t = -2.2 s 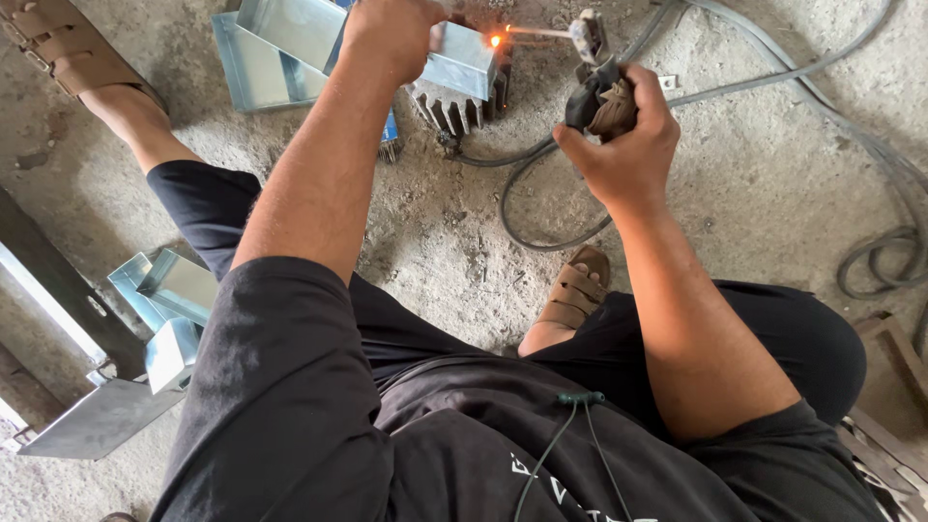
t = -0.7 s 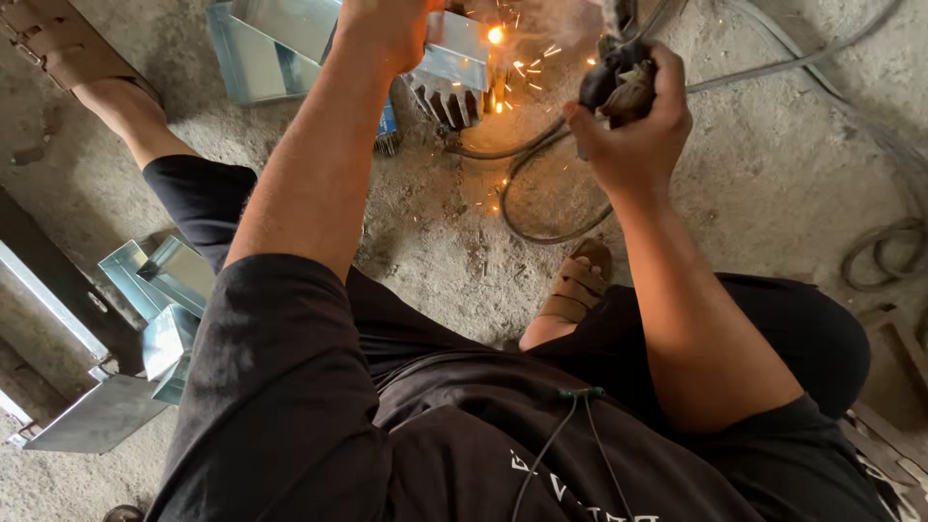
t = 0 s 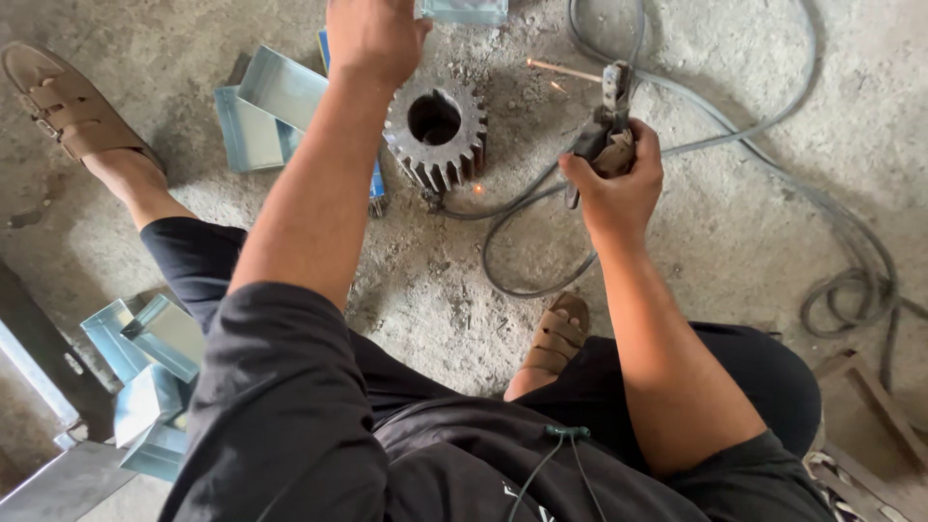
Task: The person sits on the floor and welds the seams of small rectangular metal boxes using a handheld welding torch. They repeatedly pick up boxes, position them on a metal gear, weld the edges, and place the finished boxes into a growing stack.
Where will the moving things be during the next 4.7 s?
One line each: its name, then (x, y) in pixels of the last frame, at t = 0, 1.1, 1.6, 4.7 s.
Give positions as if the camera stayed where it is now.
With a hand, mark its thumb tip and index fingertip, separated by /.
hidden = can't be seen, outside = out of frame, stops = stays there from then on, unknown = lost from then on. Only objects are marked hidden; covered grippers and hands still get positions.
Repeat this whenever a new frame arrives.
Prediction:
welding electrode holder with rod: (606, 130) (596, 155) (602, 151) (571, 149)
small rectangular metal box: (284, 88) (337, 69) (426, 124) hidden
left hand: (426, 23)/outside (329, 108)/(346, 99) (414, 116)/(389, 79) unknown
right hand: (566, 155)/(609, 127) (560, 181)/(592, 151) (563, 171)/(604, 142) (538, 176)/(596, 122)

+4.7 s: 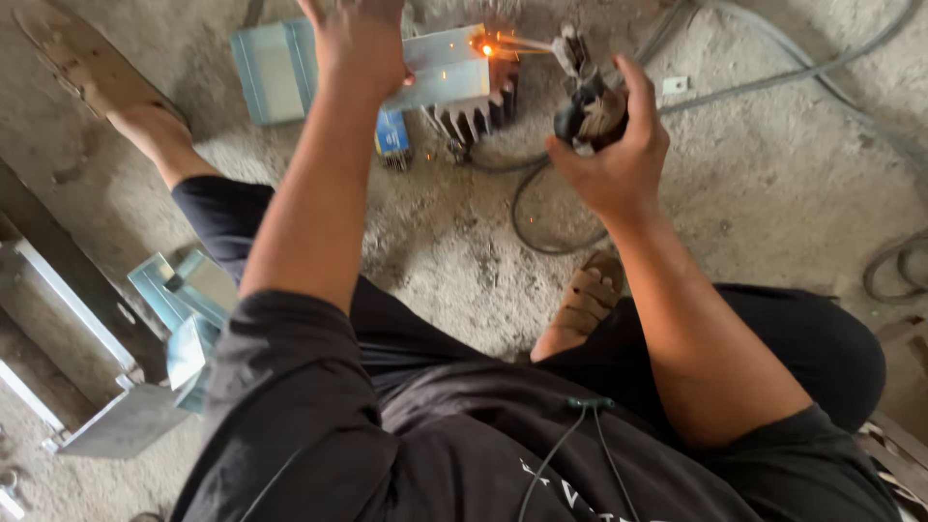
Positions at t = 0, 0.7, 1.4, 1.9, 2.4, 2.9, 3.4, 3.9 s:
welding electrode holder with rod: (587, 99) (619, 86) (589, 96) (587, 95) (593, 96) (615, 81) stops
small rectangular metal box: hidden (458, 35) (473, 80) (472, 75) (471, 75) (471, 74) (440, 51) (430, 45)
right hand: (551, 130)/(616, 67) (578, 117)/(653, 47) (559, 130)/(603, 74) (559, 130)/(597, 77) (568, 128)/(603, 72) (572, 111)/(620, 68) stops

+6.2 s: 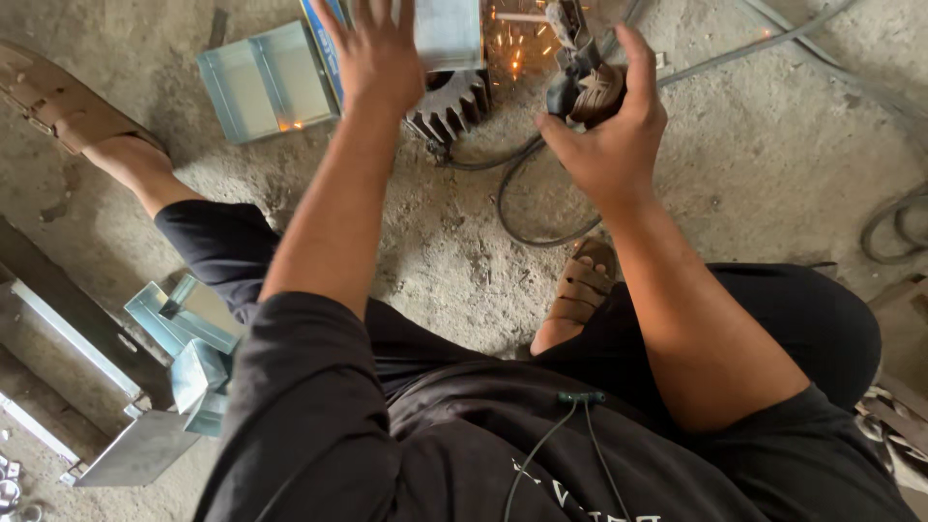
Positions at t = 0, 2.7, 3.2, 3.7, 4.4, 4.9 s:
welding electrode holder with rod: (584, 78) (573, 85) (593, 74) (605, 67) (616, 75) (614, 77)
small rectangular metal box: (442, 32) hidden (438, 66) hidden hidden hidden
right hand: (546, 111)/(614, 38) (536, 113)/(581, 64) (544, 107)/(608, 46) (560, 106)/(614, 49) (575, 109)/(624, 57) (580, 109)/(621, 61)

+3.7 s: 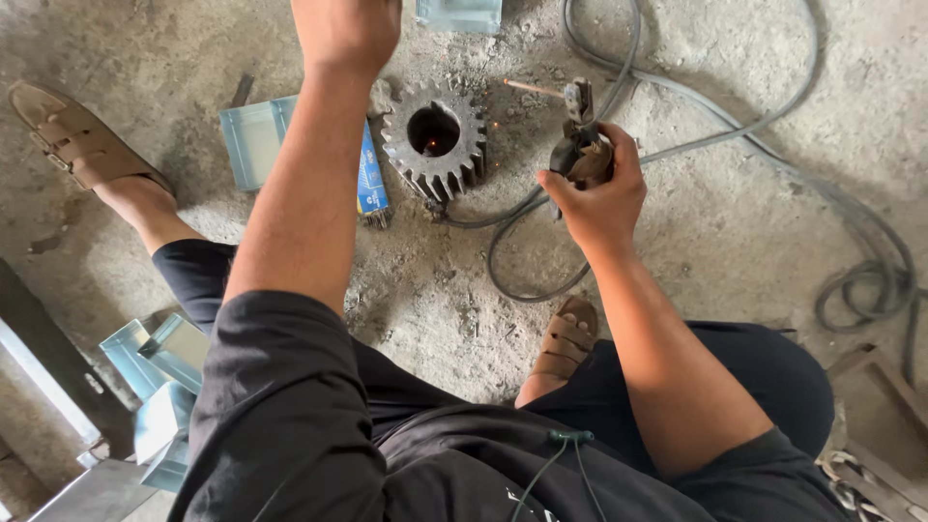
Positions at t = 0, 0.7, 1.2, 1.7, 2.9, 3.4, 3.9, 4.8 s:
welding electrode holder with rod: (581, 145) (591, 152) (589, 153) (593, 148) (626, 150) (636, 137) (519, 159) (613, 148)
small rectangular metal box: (287, 123) (287, 123) (287, 123) (308, 131) hidden (443, 54) (415, 24) (407, 45)
small rectangular metal box: (251, 145) (251, 145) (251, 145) (236, 159) hidden (272, 165) stops
left hand: (391, 19)/(382, 15) (307, 181)/(300, 154) (298, 182)/(303, 172) (317, 165)/(314, 162) (397, 181)/(367, 189) (457, 105)/(428, 65) (461, 38)/(432, 3) (477, 16)/outside
right hand: (543, 173)/(590, 131) (556, 177)/(597, 138) (560, 178)/(595, 141) (561, 174)/(600, 129) (653, 98)/(641, 133) (608, 152)/(640, 130) (498, 193)/(542, 134) (622, 122)/(613, 134)

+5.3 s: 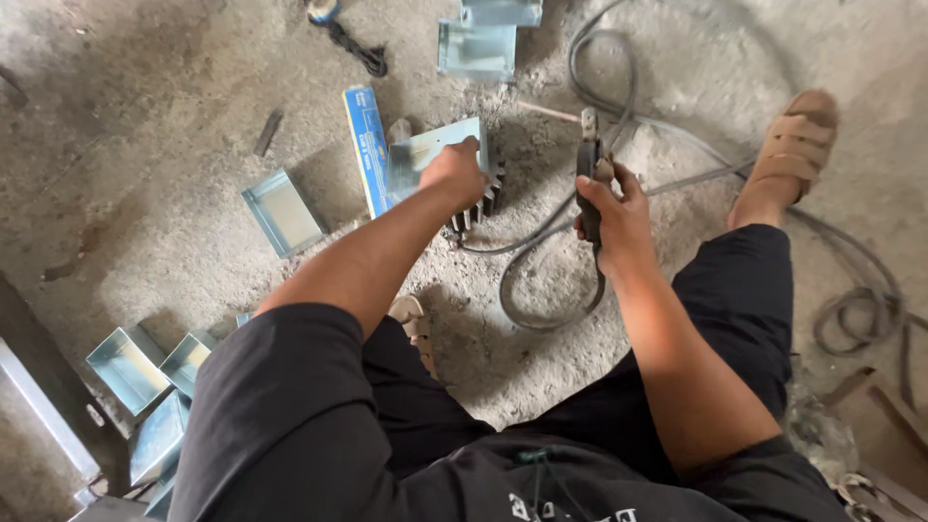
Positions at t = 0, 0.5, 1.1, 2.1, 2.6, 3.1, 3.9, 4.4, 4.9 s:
welding electrode holder with rod: (592, 174) (578, 181) (577, 180) (548, 183) (546, 185) (554, 173) (577, 169) (572, 171) (561, 178)
small rectangular metal box: (438, 157) (450, 186) (445, 168) (439, 145) (438, 148) (443, 153) (452, 160) (447, 149) (453, 145)
left hand: (487, 177)/(474, 150) (428, 152)/(443, 136) (412, 178)/(423, 154) (412, 152)/(416, 121) (417, 148)/(420, 115) unknown
right hand: (584, 186)/(599, 164) (562, 200)/(594, 166) (556, 212)/(598, 166) (525, 219)/(562, 164) (521, 224)/(560, 167) (529, 214)/(572, 161) (549, 202)/(597, 155) (546, 203)/(591, 157) (533, 212)/(576, 161)

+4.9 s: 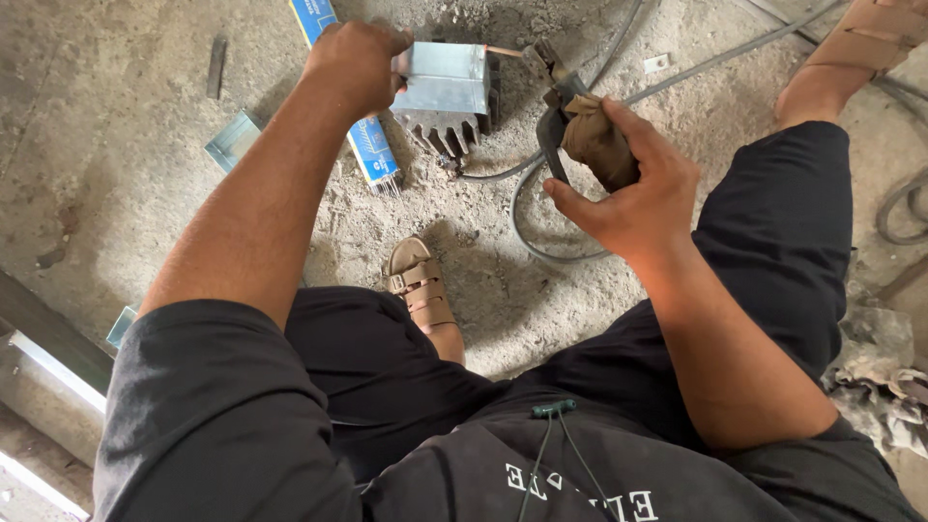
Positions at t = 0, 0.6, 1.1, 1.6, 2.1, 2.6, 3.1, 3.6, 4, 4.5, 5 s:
welding electrode holder with rod: (584, 130) (587, 131) (600, 123) (627, 113) (632, 112) (614, 125) (591, 149) (590, 152) (593, 149) (600, 145) (600, 143)
small rectangular metal box: (439, 78) (446, 77) (442, 79) (439, 70) (420, 77) (454, 76) (441, 73) (444, 71) (447, 70) (450, 69) hidden
left hand: (391, 81)/(406, 40) (397, 81)/(402, 44) (404, 87)/(406, 51) (380, 99)/(395, 76) (384, 77)/(379, 89) (421, 100)/(443, 51) (400, 91)/(406, 54) (413, 91)/(410, 46) (415, 95)/(408, 51) (416, 99)/(404, 53) (421, 100)/(405, 51)
right hand: (549, 181)/(605, 102) (552, 179)/(606, 101) (562, 172)/(628, 99) (580, 159)/(658, 88) (588, 163)/(666, 89) (576, 174)/(641, 104) (560, 201)/(614, 119) (555, 199)/(608, 120) (558, 193)/(613, 119) (566, 193)/(619, 119) (567, 190)/(617, 115)

